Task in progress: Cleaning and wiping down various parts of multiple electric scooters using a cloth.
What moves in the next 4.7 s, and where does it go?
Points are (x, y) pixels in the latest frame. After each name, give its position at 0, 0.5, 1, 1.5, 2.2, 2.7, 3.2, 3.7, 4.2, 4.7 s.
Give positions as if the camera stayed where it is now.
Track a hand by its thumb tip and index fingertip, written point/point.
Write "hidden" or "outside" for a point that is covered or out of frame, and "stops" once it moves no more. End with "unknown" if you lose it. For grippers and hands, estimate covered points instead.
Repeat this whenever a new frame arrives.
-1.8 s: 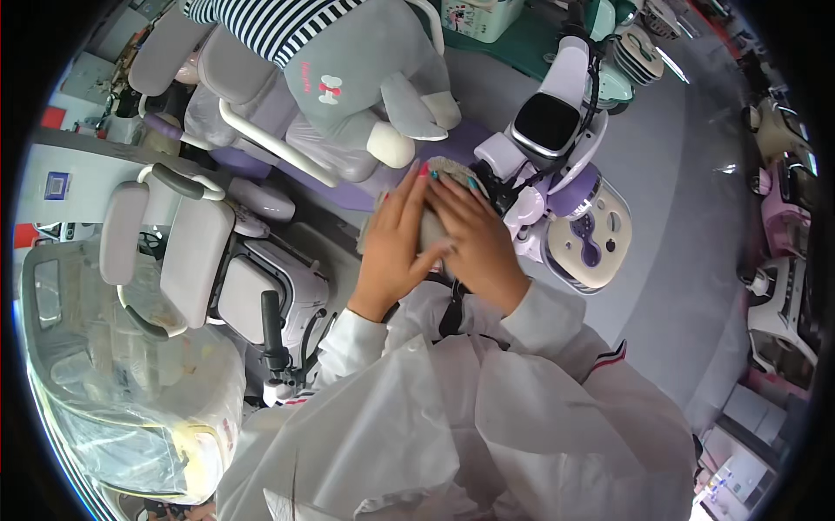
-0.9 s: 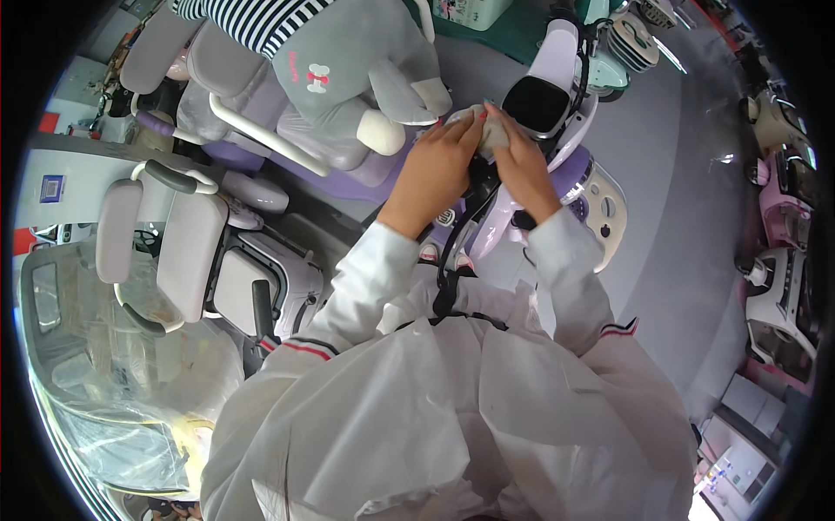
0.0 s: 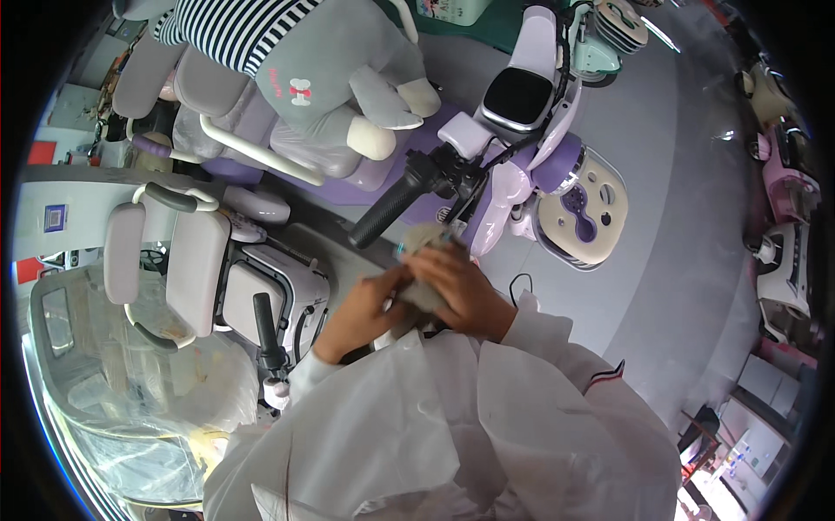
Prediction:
gray-beige cleaning cloth: (425, 267) (515, 237) (451, 240) (452, 248) (489, 307) (575, 317) (602, 188) (568, 89) (570, 105) (581, 84)
left hand: (408, 304)/(414, 277) (498, 288)/(517, 265) (451, 291)/(474, 282) (443, 247)/(440, 217) (476, 302)/(472, 286) (568, 316)/(575, 302) (598, 209)/(597, 200) (565, 138)/(565, 111) (548, 150)/(554, 107) (592, 120)/(586, 88)
right hand: (431, 301)/(411, 267) (539, 246)/(542, 221) (466, 229)/(456, 203) (448, 247)/(440, 229) (494, 297)/(491, 297) (600, 302)/(583, 289) (617, 202)/(616, 186) (575, 99)/(578, 83) (543, 132)/(554, 105) (555, 107)/(554, 84)

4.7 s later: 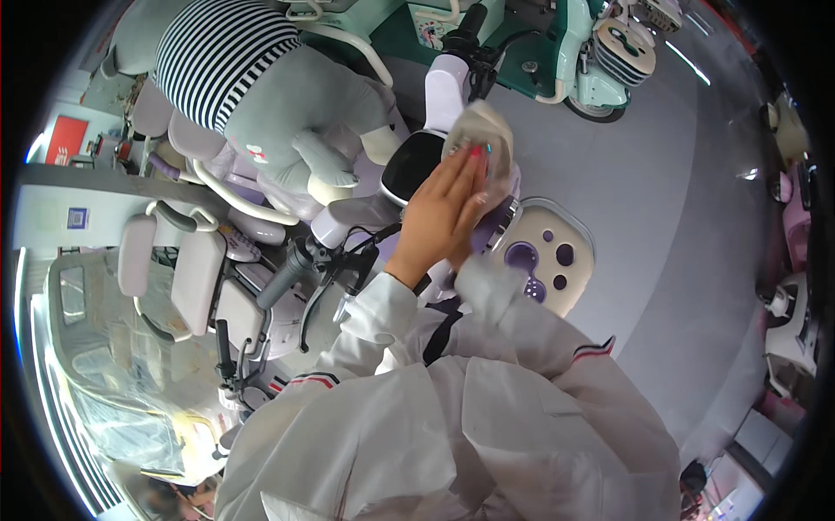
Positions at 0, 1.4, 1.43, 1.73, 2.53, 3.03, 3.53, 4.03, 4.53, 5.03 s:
gray-beige cleaning cloth: (480, 146) (482, 170) (481, 172) (488, 217) (491, 229) (501, 243) (504, 221) (494, 231) (493, 225) (489, 232)
left hand: (480, 194)/(476, 153) (509, 220)/(506, 190) (509, 223)/(505, 192) (511, 260)/(501, 217) (492, 266)/(494, 235) (481, 279)/(474, 244) (511, 269)/(509, 238) (486, 262)/(470, 227) (493, 254)/(480, 220) (480, 251)/(469, 219)
right hand: (451, 176)/(459, 147) (499, 205)/(498, 187) (501, 204)/(500, 188) (511, 238)/(510, 223) (500, 204)/(500, 185) (507, 201)/(512, 194) (502, 177)/(512, 174) (496, 199)/(500, 190) (499, 185)/(506, 189) (492, 202)/(498, 189)

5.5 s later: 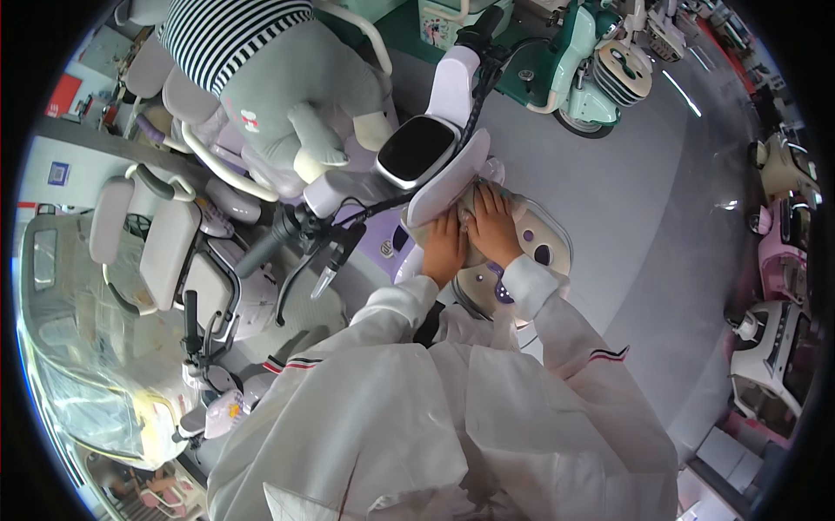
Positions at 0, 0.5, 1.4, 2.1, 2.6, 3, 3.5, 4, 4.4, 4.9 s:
gray-beige cleaning cloth: (466, 214) (476, 218) (485, 205) (482, 208) (485, 206) (483, 218) (497, 282) (526, 279) (549, 229) (490, 295)
left hand: (474, 241)/(464, 208) (472, 231)/(469, 198) (476, 226)/(468, 197) (469, 225)/(458, 199) (486, 242)/(476, 207) (460, 246)/(474, 221) (489, 260)/(503, 243) (512, 304)/(527, 285) (539, 248)/(547, 226) (479, 330)/(483, 300)
right hand: (473, 206)/(481, 184) (474, 190)/(484, 181) (489, 196)/(493, 186) (491, 206)/(493, 191) (498, 200)/(498, 186) (496, 246)/(505, 219) (516, 287)/(517, 271) (509, 310)/(534, 290) (538, 252)/(550, 229) (486, 331)/(492, 309)

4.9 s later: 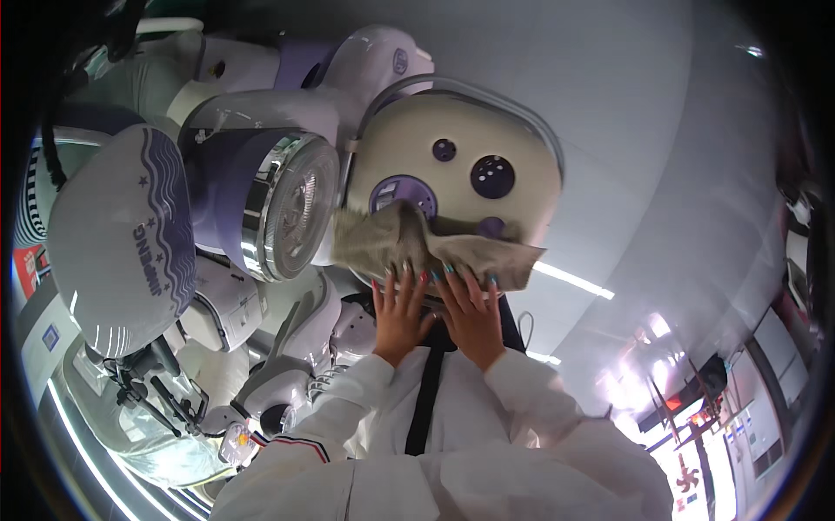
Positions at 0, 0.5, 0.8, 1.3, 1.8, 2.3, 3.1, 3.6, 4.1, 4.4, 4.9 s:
gray-beige cleaning cloth: (433, 250) (432, 244) (439, 281) (303, 226) (302, 246) (296, 217) (262, 201) (264, 200) (278, 216) (259, 182) (298, 199)
left hand: (431, 306)/(419, 268) (434, 252)/(430, 214) (410, 304)/(394, 275) (330, 268)/(279, 295) (302, 293)/(297, 292) (276, 315)/(275, 260) (216, 232)/(237, 162) (197, 222)/(212, 174) (212, 219)/(229, 160) (231, 218)/(226, 189) (211, 213)/(226, 171)
right hand: (439, 309)/(437, 278) (441, 247)/(451, 212) (414, 299)/(406, 271) (300, 282)/(339, 197) (277, 290)/(315, 219) (265, 265)/(329, 175) (282, 181)/(331, 139) (291, 187)/(315, 147) (270, 250)/(324, 192) (261, 198)/(325, 131) (355, 226)/(380, 175)

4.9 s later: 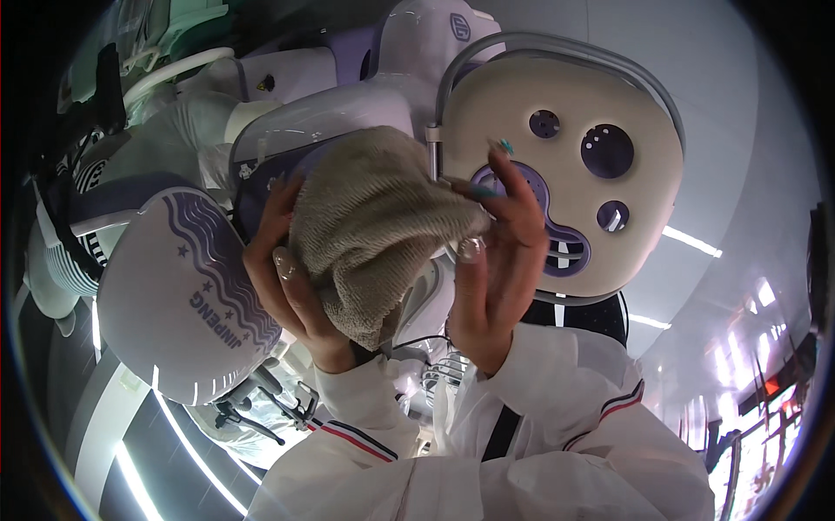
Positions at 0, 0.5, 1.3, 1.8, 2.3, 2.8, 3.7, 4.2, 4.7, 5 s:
gray-beige cleaning cloth: (372, 228) (355, 243) (320, 267) (462, 353) (578, 302) (565, 239) (562, 231) (632, 250) (599, 171) (592, 164)
left hand: (272, 264)/(279, 208) (278, 265)/(283, 206) (270, 263)/(277, 201) (470, 396)/(440, 294) (506, 318)/(514, 289) (545, 245)/(556, 219) (586, 294)/(592, 291) (537, 252)/(531, 226) (502, 249)/(506, 224) (560, 221)/(572, 179)
right hand: (449, 248)/(470, 177) (394, 273)/(390, 229) (369, 278)/(365, 231) (425, 386)/(419, 349) (607, 337)/(618, 322) (643, 249)/(663, 216) (626, 281)/(633, 266) (724, 290)/(754, 289) (655, 287)/(678, 271) (641, 231)/(675, 211)

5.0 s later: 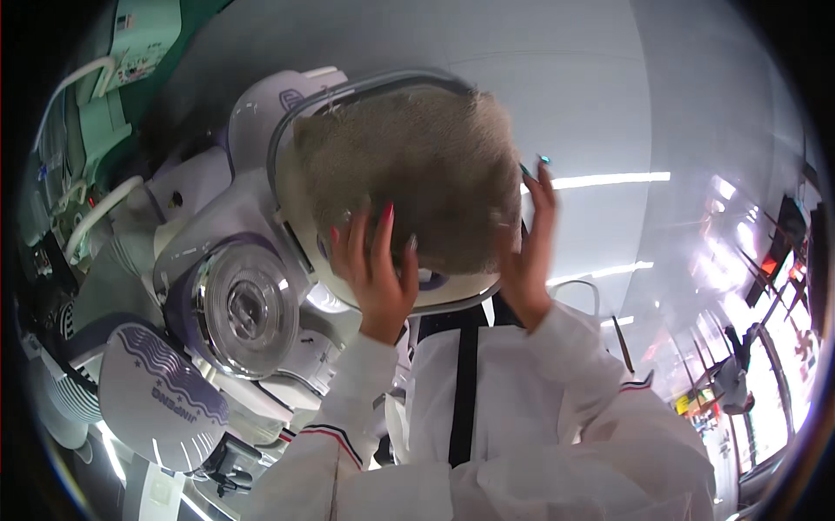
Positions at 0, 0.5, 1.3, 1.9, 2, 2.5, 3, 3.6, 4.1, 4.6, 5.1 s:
gray-beige cleaning cloth: (411, 180) (454, 220) (484, 154) (473, 207) (464, 228) (465, 226) (473, 236) (472, 221) (442, 188) (471, 209) (461, 206)
left hand: (409, 242)/(393, 205) (444, 264)/(426, 219) (482, 222)/(458, 173) (506, 239)/(495, 183) (513, 262)/(506, 214) (516, 245)/(482, 214) (519, 261)/(494, 233) (529, 257)/(497, 221) (521, 222)/(465, 201) (545, 226)/(491, 210) (537, 198)/(486, 216)
right hand: (494, 215)/(523, 177) (463, 276)/(491, 227) (482, 206)/(488, 138) (485, 216)/(479, 177) (478, 243)/(466, 206) (509, 200)/(490, 186) (520, 205)/(501, 196) (508, 175)/(488, 172) (472, 195)/(445, 152) (492, 222)/(446, 204) (471, 239)/(423, 232)

